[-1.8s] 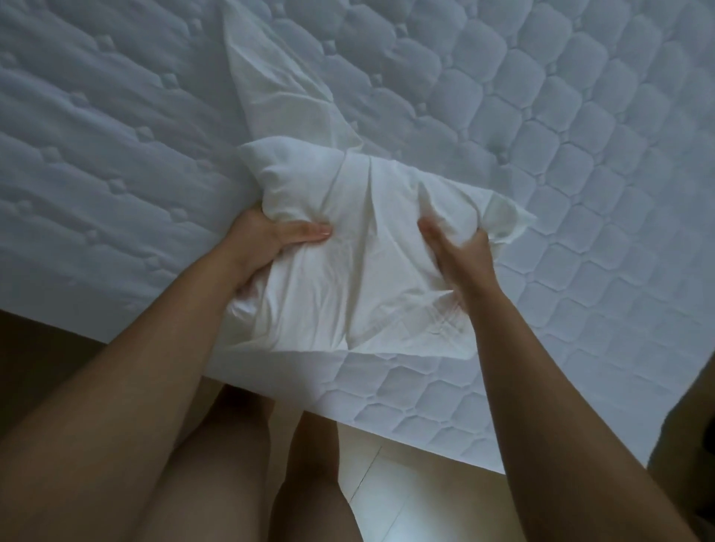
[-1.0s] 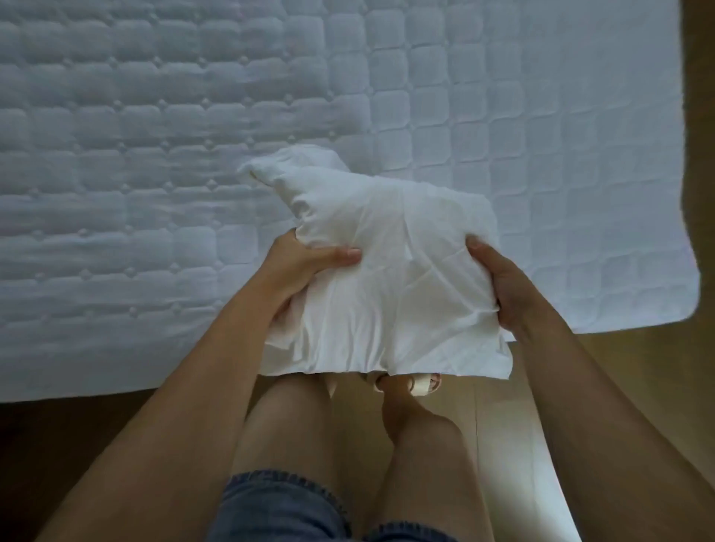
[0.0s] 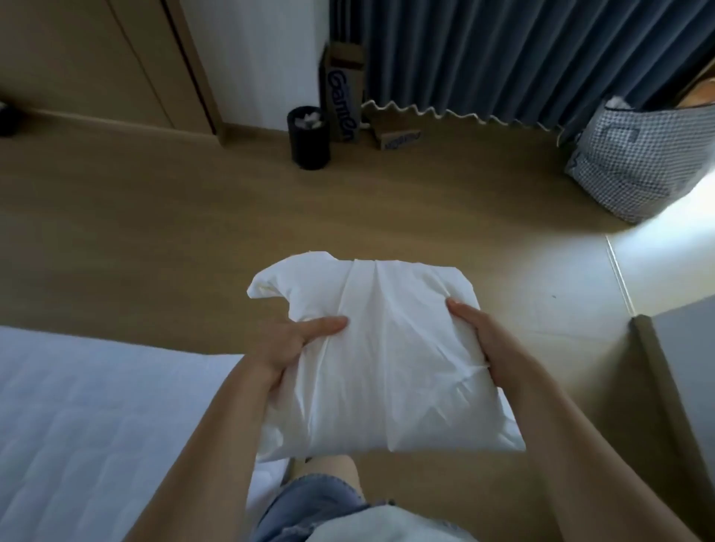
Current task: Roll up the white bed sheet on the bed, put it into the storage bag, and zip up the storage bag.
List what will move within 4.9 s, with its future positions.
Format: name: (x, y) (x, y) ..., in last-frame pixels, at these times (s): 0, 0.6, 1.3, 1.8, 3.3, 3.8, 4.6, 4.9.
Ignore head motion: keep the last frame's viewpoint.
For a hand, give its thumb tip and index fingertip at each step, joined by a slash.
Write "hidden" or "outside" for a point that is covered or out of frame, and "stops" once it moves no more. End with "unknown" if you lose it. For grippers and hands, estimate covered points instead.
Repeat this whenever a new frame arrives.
white bed sheet: (385, 355) (457, 305) (530, 209) (571, 170) (596, 155) (621, 178) (604, 170) (604, 170)
houndstooth storage bag: (642, 156) (642, 156) (642, 156) (642, 156) (686, 148) (662, 142) (654, 152) (665, 142)
left hand: (353, 323)/(334, 324) (488, 194)/(479, 203) (584, 73)/(575, 85) (633, 41)/(625, 50) (676, 71)/(648, 85) (693, 98)/(659, 110) (660, 119)/(654, 123) (690, 118)/(680, 118)
right hand: (441, 301)/(430, 317) (557, 217)/(539, 236) (640, 100)/(624, 110) (680, 68)/(670, 74) (699, 118)/(698, 122) (700, 115)/(712, 109) (692, 118)/(692, 125) (698, 112)/outside

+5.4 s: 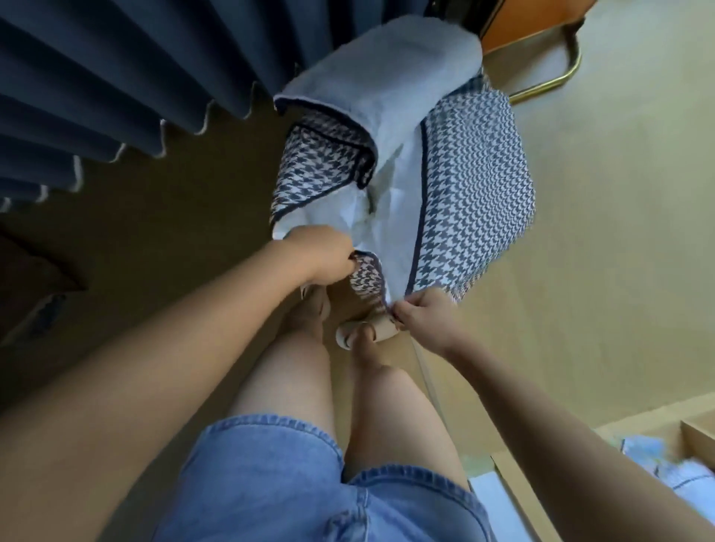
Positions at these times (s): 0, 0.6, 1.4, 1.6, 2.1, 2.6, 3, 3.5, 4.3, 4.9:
houndstooth storage bag: (408, 179) (341, 119) (318, 102) (343, 120) (369, 142) (372, 171) (392, 180) (383, 177) (482, 95) (473, 154)
left hand: (359, 258)/(337, 262) (268, 52)/(249, 67) (324, 151)/(331, 153) (359, 126)/(353, 114) (332, 243)/(340, 254) (428, 146)/(419, 146) (405, 172)/(382, 150) (427, 144)/(422, 153) (713, 61)/(689, 51) (619, 133)/(591, 146)
right hand: (397, 310)/(411, 328) (341, 124)/(351, 132) (427, 88)/(453, 44) (426, 194)/(443, 169) (404, 228)/(399, 241) (462, 173)/(515, 188) (376, 208)/(380, 213) (404, 170)/(438, 151) (582, 231)/(600, 222) (616, 218)/(628, 209)

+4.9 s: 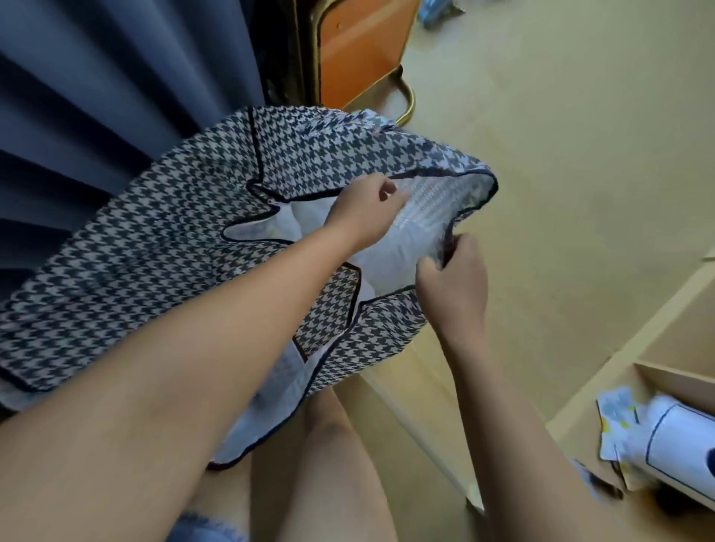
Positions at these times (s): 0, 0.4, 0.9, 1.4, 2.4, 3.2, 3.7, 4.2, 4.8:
houndstooth storage bag: (268, 263) (268, 258) (268, 262) (220, 240) (148, 249) (165, 245) (223, 245) (249, 228) (236, 265)
left hand: (407, 186)/(396, 201) (248, 192)/(240, 195) (248, 188)/(254, 196) (207, 151)/(210, 159) (136, 124)/(153, 144) (287, 129)/(278, 179) (355, 128)/(337, 183) (404, 140)/(376, 177) (460, 295)/(449, 319)
right hand: (434, 259)/(442, 247) (288, 232)/(289, 224) (252, 206)/(251, 220) (230, 151)/(225, 173) (206, 144)/(193, 181) (284, 162)/(271, 182) (378, 201)/(355, 229) (434, 329)/(415, 348) (468, 344)/(455, 360)

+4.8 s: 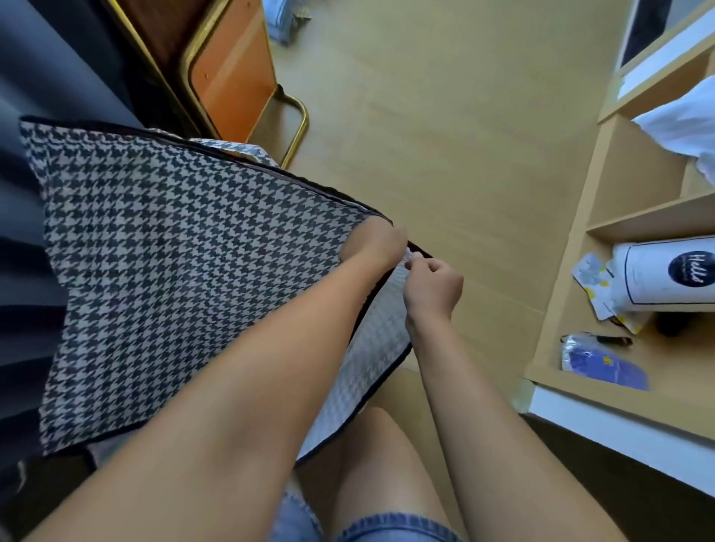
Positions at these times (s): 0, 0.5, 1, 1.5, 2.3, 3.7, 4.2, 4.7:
houndstooth storage bag: (212, 285) (218, 273) (224, 262) (218, 275) (216, 306) (216, 307) (213, 330) (200, 342)

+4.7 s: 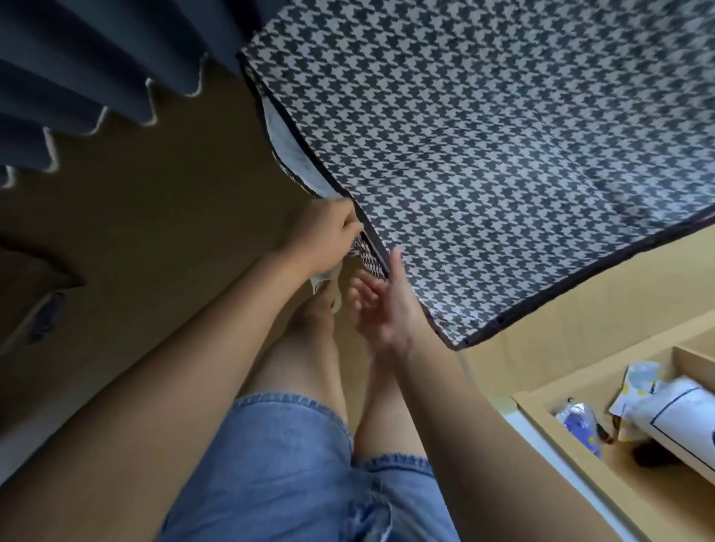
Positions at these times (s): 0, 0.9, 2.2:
houndstooth storage bag: (492, 145) (461, 91) (549, 71)
left hand: (358, 219)/(351, 226) (263, 96)/(255, 108) (391, 83)/(397, 107)
right hand: (392, 249)/(358, 275) (339, 184)/(328, 178) (479, 214)/(469, 223)

